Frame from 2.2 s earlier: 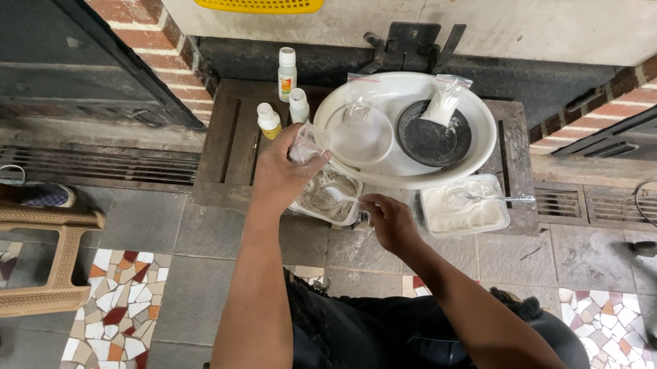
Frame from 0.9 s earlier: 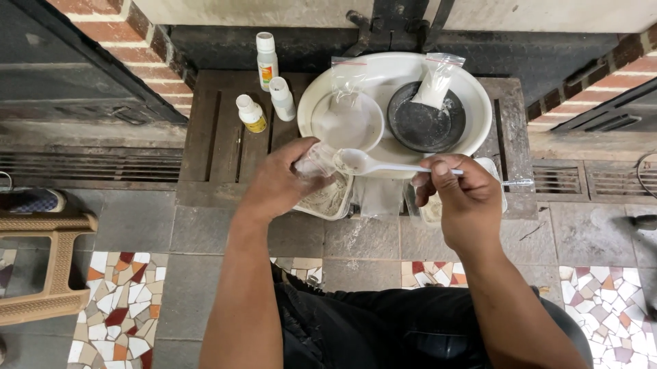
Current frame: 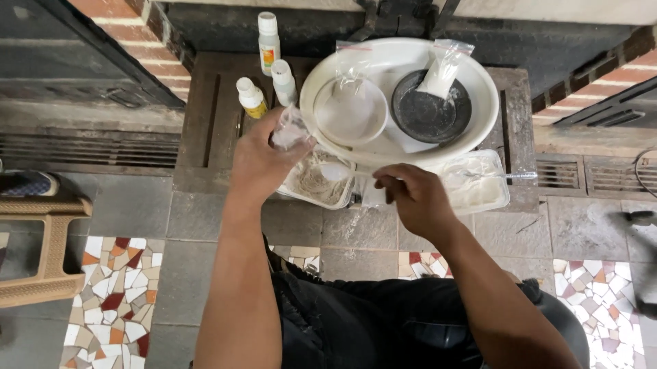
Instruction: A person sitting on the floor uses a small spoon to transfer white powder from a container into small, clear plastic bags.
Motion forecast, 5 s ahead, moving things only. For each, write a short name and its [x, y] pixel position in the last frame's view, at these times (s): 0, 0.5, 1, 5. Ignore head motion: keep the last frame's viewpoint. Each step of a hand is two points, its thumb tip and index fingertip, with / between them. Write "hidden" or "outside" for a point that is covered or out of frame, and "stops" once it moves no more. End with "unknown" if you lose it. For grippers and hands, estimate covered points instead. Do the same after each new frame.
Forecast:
white plastic spoon: [351, 173] [349, 184] [356, 181] [388, 161]
small clear zip bag with greyish powder: [291, 130] [296, 132] [298, 134] [302, 152]
left hand: [311, 142]/[289, 111] [317, 142]/[303, 109] [319, 148]/[306, 117] [322, 163]/[295, 125]
right hand: [385, 179]/[377, 177] [373, 185]/[369, 188] [383, 174]/[377, 178] [433, 156]/[427, 161]

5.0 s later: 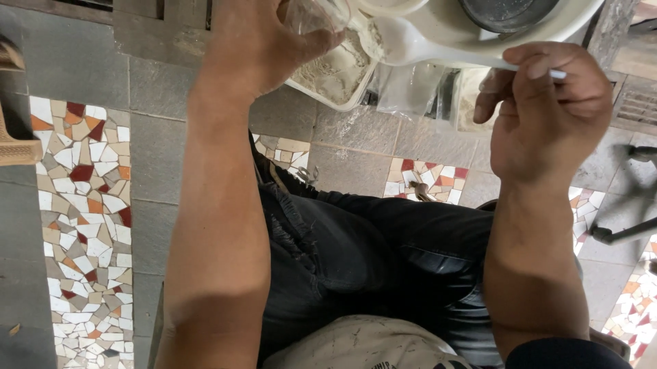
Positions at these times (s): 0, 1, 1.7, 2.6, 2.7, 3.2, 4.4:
white plastic spoon: [452, 54] [434, 59] [364, 98] [355, 86] [355, 84] [346, 88] [433, 55]
small clear zip bag with greyish powder: [316, 14] [322, 16] [322, 16] [323, 14] [323, 15] [321, 14] outside
left hand: [345, 40]/outside [345, 46]/outside [349, 33]/outside [348, 37]/outside [346, 37]/outside [345, 35]/outside [337, 28]/outside
right hand: [530, 57]/[515, 65] [496, 85]/[474, 98] [388, 107]/[381, 106] [391, 90]/[375, 94] [390, 89]/[374, 93] [377, 96]/[365, 98] [494, 61]/[484, 61]

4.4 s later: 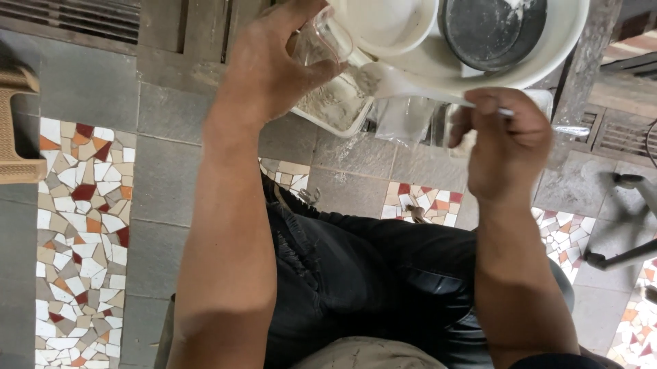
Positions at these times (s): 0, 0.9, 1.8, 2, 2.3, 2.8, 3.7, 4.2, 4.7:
white plastic spoon: [426, 92] [394, 96] [330, 113] [338, 110] [336, 109] [353, 102] [416, 79] [417, 96] [346, 105]
small clear zip bag with greyish powder: [320, 41] [351, 69] [323, 29] [325, 30] [324, 31] [313, 25] [345, 57] [308, 25] [315, 22]
left hand: [342, 68]/outside [367, 97]/[366, 30] [341, 51]/outside [343, 53]/outside [343, 52]/outside [337, 50]/outside [359, 90]/[358, 20] [333, 55]/[329, 8] [336, 46]/outside
right hand: [479, 99]/[470, 99] [425, 133]/[418, 136] [356, 134]/[348, 126] [365, 126]/[355, 120] [360, 129]/[354, 120] [388, 113]/[378, 110] [470, 112]/[445, 110] [460, 125]/[446, 128] [367, 130]/[359, 126]

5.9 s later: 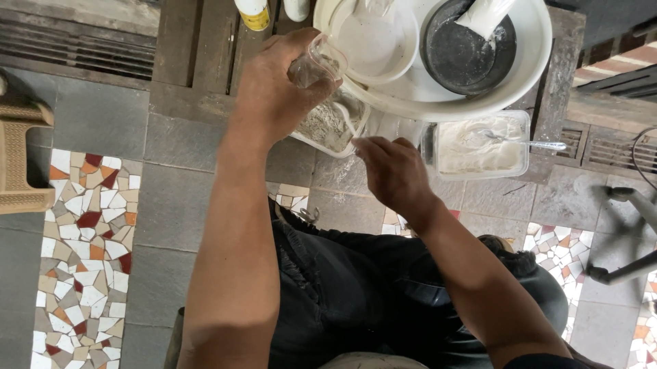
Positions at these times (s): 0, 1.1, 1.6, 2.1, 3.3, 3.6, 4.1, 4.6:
white plastic spoon: [349, 124] [351, 125] [352, 126] [356, 123] [411, 116] [430, 113] [449, 101] [424, 112]
small clear zip bag with greyish powder: [317, 64] [317, 63] [317, 64] [318, 64] [318, 64] [322, 68] [360, 93] [343, 81]
left hand: [334, 84]/[318, 35] [334, 85]/[321, 35] [332, 84]/[321, 36] [334, 85]/[325, 38] [335, 86]/[329, 40] [340, 90]/[337, 44] [368, 119]/[372, 61] [359, 109]/[360, 53]
right hand: [364, 147]/[357, 143] [371, 141]/[363, 138] [378, 138]/[367, 136] [383, 136]/[371, 133] [457, 118]/[444, 120] [504, 122]/[488, 120] [512, 114]/[497, 117] [480, 150]/[458, 157]

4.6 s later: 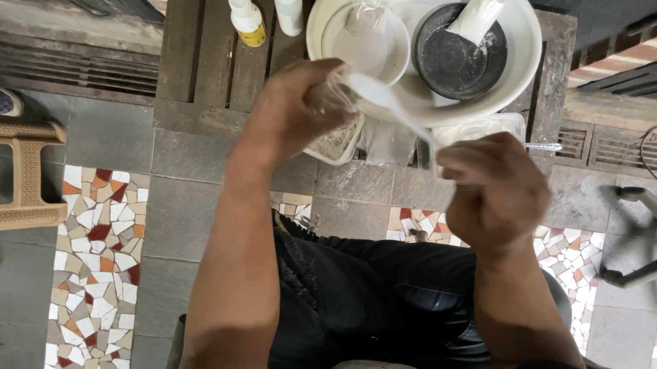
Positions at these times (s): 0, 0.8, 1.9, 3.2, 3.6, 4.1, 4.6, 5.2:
white plastic spoon: [407, 119] [345, 140] [417, 113] [357, 132] [356, 134] [360, 132] [411, 125] [419, 114]
small clear zip bag with greyish powder: [331, 92] [311, 75] [314, 88] [307, 66] [313, 69] [318, 74] [316, 77] [345, 104]
left hand: [347, 118]/[346, 65] [330, 97]/[320, 49] [330, 110]/[325, 63] [332, 91]/[316, 46] [332, 91]/[320, 44] [341, 93]/[326, 49] [344, 98]/[331, 61] [365, 132]/[366, 88]
right hand: [462, 155]/[441, 162] [373, 145]/[362, 144] [477, 115]/[465, 117] [383, 139]/[374, 137] [382, 138]/[371, 137] [398, 142]/[378, 136] [459, 121]/[452, 124] [467, 121]/[448, 123]

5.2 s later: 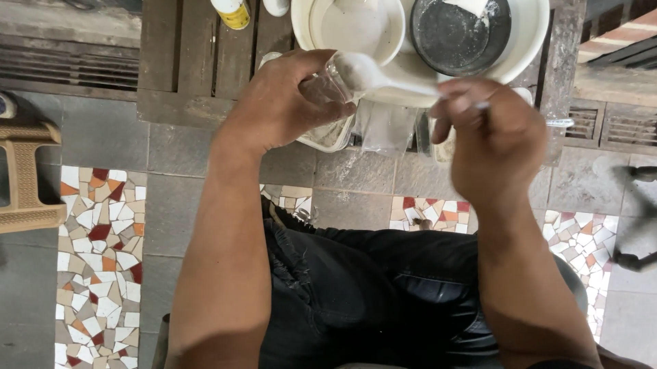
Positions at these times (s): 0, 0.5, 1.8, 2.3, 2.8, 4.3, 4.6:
white plastic spoon: [406, 86] [389, 101] [352, 117] hidden hidden hidden hidden
small clear zip bag with greyish powder: [328, 83] [287, 49] [332, 49] [410, 83] [421, 98] [417, 117] [420, 108]
left hand: [351, 114]/[351, 64] [318, 70]/[311, 36] [352, 75]/[338, 22] [424, 107]/[419, 57] [427, 149]/[420, 93] [426, 171]/[403, 119] [403, 168]/[380, 94]
right hand: [462, 93]/[441, 97] [448, 122]/[423, 122] [399, 118]/[403, 98] [418, 111]/[432, 83] [439, 108]/[437, 108] [436, 115]/[445, 126] [438, 104]/[443, 118]

